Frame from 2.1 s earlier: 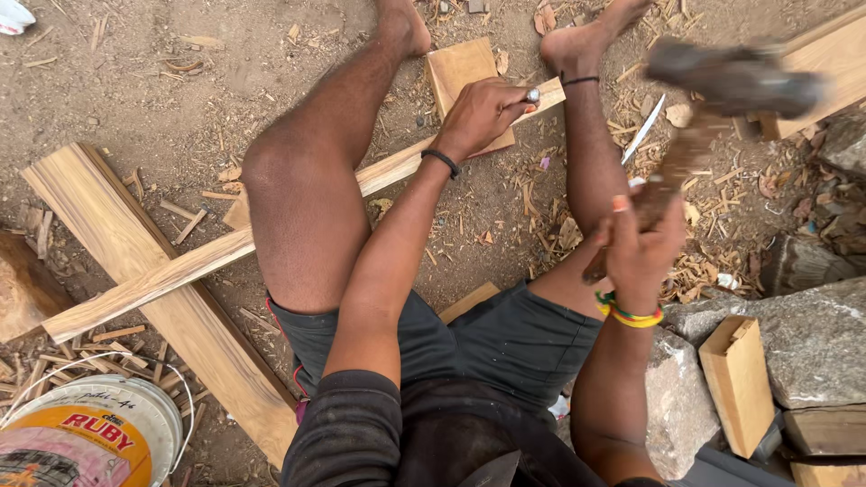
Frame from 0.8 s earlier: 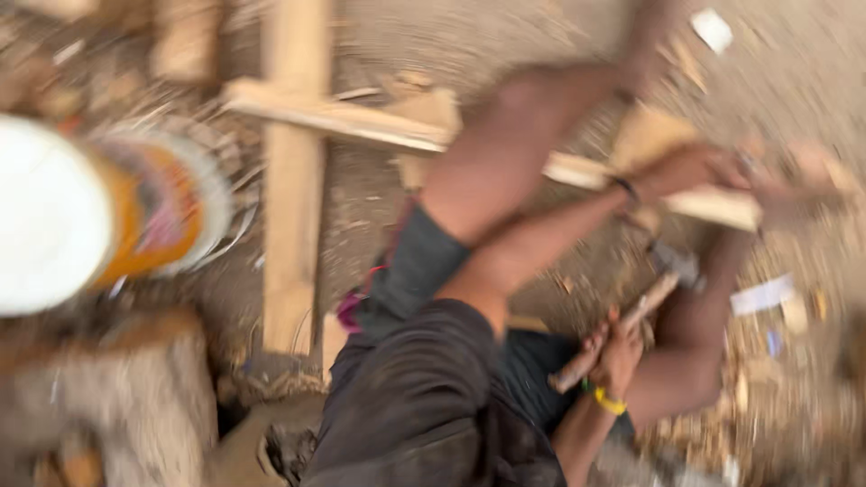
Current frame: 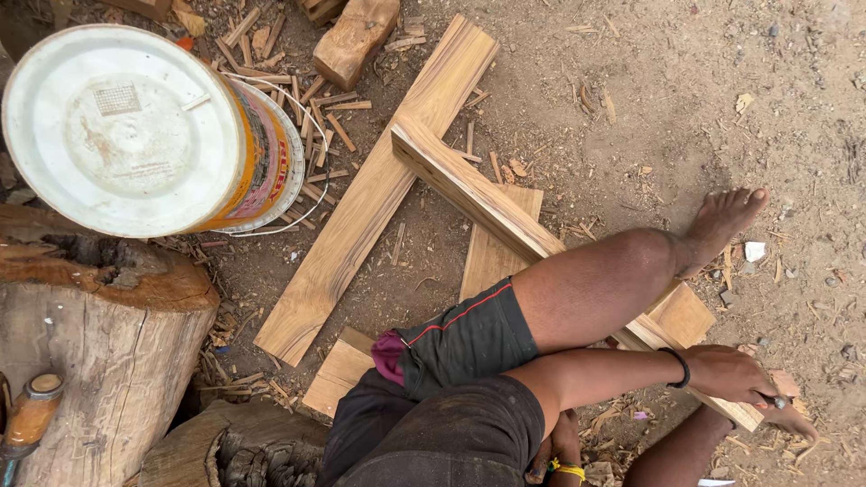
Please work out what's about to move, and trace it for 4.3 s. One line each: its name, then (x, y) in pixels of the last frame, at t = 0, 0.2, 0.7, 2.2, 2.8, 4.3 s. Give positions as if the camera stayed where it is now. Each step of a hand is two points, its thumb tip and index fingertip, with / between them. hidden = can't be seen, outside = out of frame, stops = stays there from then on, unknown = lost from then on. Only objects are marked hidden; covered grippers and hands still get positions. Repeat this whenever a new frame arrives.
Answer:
hammer with wooden handle: (540, 464) (547, 456) (564, 438) (558, 404) (563, 392) (606, 430)
metal chisel: (773, 400) (771, 401) (788, 391) (768, 379) (757, 376) (746, 371)
left hand: (765, 409)/(761, 406) (782, 417)/(791, 411) (778, 395)/(769, 392) (764, 390)/(765, 379) (755, 388)/(753, 378) (746, 381)/(744, 373)
right hand: (550, 365)/(544, 369) (539, 369)/(532, 374) (580, 387)/(569, 394) (572, 373)/(562, 385) (567, 376)/(560, 389) (600, 426)/(598, 421)

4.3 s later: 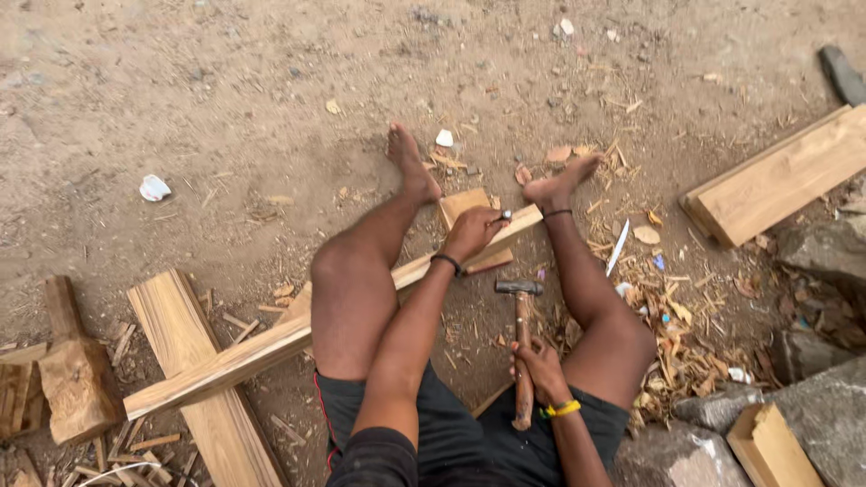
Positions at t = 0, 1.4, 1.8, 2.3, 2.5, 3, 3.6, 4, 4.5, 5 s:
hammer with wooden handle: (522, 338) (712, 284) (681, 207) (621, 222) (705, 243) (595, 243) (704, 256) (609, 250) (696, 285) (553, 249)
right hand: (515, 342)/(515, 339) (734, 254)/(722, 264) (619, 236)/(650, 220) (596, 258)/(615, 243) (662, 236)/(695, 215) (587, 279)/(602, 264) (654, 251)/(684, 233) (591, 285)/(607, 284) (698, 272)/(714, 253) (565, 289)/(577, 266)

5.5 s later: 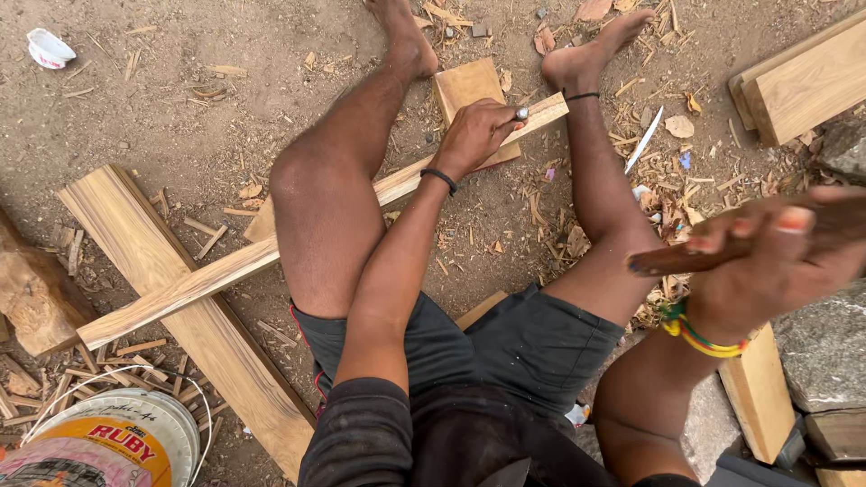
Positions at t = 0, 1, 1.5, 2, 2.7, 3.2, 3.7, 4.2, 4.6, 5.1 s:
hammer with wooden handle: (812, 227) (820, 207) (582, 163) (735, 169) (575, 165) (818, 235) (582, 162) (818, 241) (573, 152) (776, 173)
metal chisel: (517, 115) (517, 119) (517, 121) (505, 109) (511, 120) (508, 107) (517, 119) (511, 116) (515, 118) (501, 108)
left hand: (521, 125)/(514, 122) (518, 129)/(520, 124) (515, 131)/(518, 125) (510, 119)/(509, 113) (509, 123)/(511, 113) (511, 118)/(507, 116) (514, 127)/(513, 121) (512, 126)/(514, 121) (516, 127)/(517, 122) (506, 116)/(505, 111)
right hand: (801, 210)/(806, 200) (717, 228)/(723, 219) (569, 202)/(593, 182) (663, 208)/(671, 205) (570, 199)/(591, 172) (764, 222)/(777, 207) (569, 200)/(589, 182) (798, 237)/(805, 210) (585, 204)/(612, 186) (693, 211)/(700, 203)

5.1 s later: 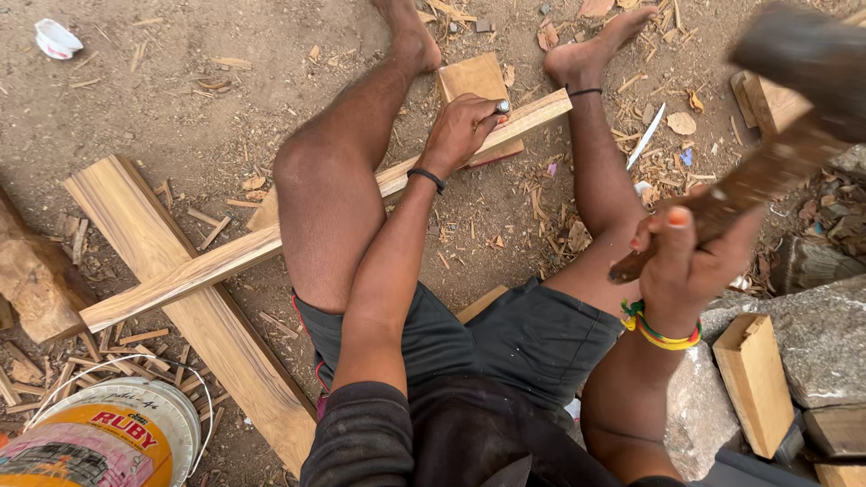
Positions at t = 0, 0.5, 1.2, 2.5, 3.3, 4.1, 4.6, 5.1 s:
hammer with wooden handle: (765, 173) (590, 134) (797, 242) (600, 142) (644, 174) (582, 160) (804, 217) (562, 166)
left hand: (503, 118)/(502, 113) (504, 119)/(503, 111) (504, 124)/(503, 119) (502, 133)/(509, 126) (492, 118)/(493, 108) (493, 121)/(496, 109) (500, 122)/(499, 112) (489, 133)/(494, 122)
right hand: (685, 210)/(692, 202) (577, 177)/(616, 158) (770, 233)/(791, 211) (579, 192)/(602, 197) (605, 216)/(609, 214) (568, 198)/(588, 179) (753, 226)/(754, 206) (557, 203)/(573, 206)

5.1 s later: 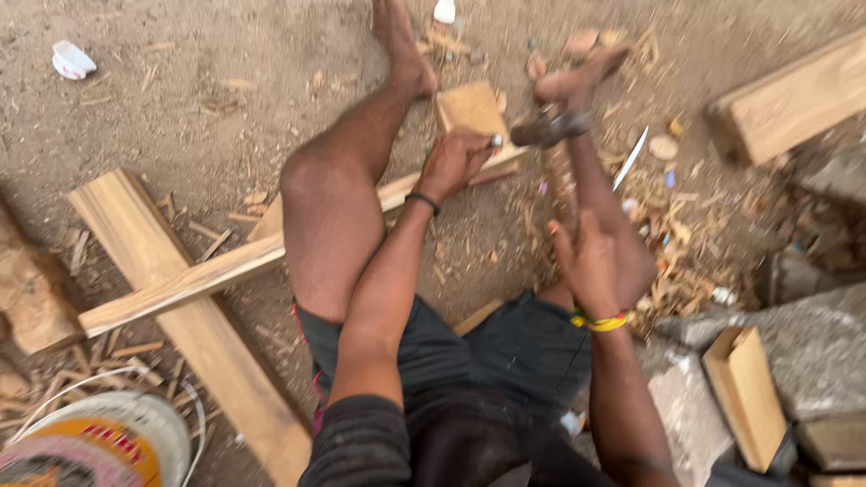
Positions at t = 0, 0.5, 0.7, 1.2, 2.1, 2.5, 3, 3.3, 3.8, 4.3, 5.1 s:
hammer with wooden handle: (559, 183) (776, 232) (744, 206) (578, 211) (687, 180) (697, 157) (621, 166) (788, 239) (538, 179) (770, 223) (590, 183)
metal chisel: (492, 141) (494, 141) (497, 147) (491, 150) (482, 134) (486, 134) (477, 134) (483, 136) (479, 143) (488, 140) (473, 133)
left hand: (488, 154)/(493, 144) (497, 149)/(497, 145) (496, 156)/(498, 149) (488, 159)/(492, 153) (485, 142)/(486, 136) (489, 143)/(490, 136) (482, 142)/(485, 133) (489, 145)/(486, 139) (489, 145)/(482, 142) (489, 149)/(490, 144) (475, 142)/(475, 136)
right hand: (556, 218)/(571, 221) (736, 232)/(736, 227) (681, 217)/(690, 212) (560, 243)/(564, 248) (619, 217)/(635, 211) (620, 194)/(641, 182) (584, 213)/(596, 213) (748, 218)/(754, 222) (541, 212)/(559, 206) (720, 212)/(731, 210) (575, 231)/(599, 206)

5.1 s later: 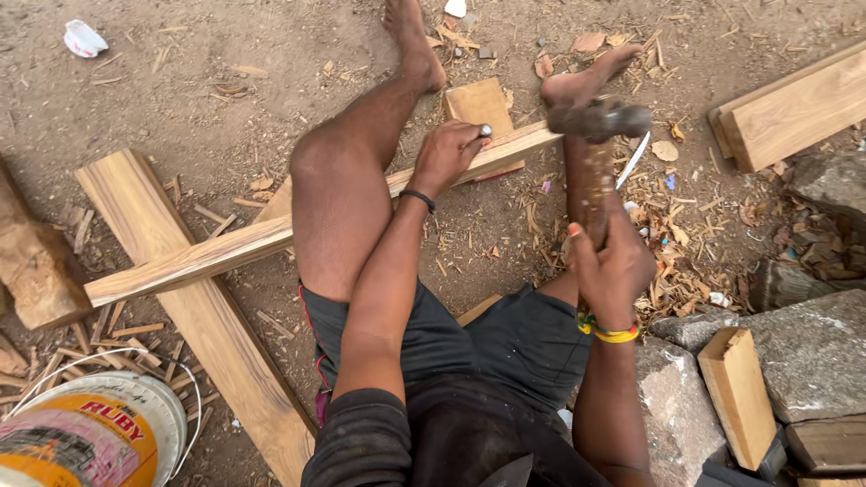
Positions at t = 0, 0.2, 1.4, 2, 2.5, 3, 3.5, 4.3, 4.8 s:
hammer with wooden handle: (595, 183) (667, 167) (752, 218) (560, 182) (761, 232) (539, 231) (513, 222) (491, 227) (507, 226)
metal chisel: (480, 133) (477, 131) (486, 137) (480, 141) (483, 146) (481, 143) (482, 141) (496, 126) (497, 121)
left hand: (482, 141)/(482, 135) (481, 140)/(484, 134) (490, 145)/(489, 140) (485, 150)/(483, 146) (482, 152)/(486, 146) (487, 151)/(487, 144) (486, 144)/(483, 140) (505, 131)/(505, 127) (502, 129)/(502, 123)
right hand: (578, 229)/(603, 206) (611, 210)/(624, 211) (701, 211)/(715, 207) (544, 219)/(556, 219) (719, 221)/(727, 214) (532, 258)/(536, 252) (505, 228)/(506, 231) (481, 224)/(478, 227) (496, 237)/(496, 242)

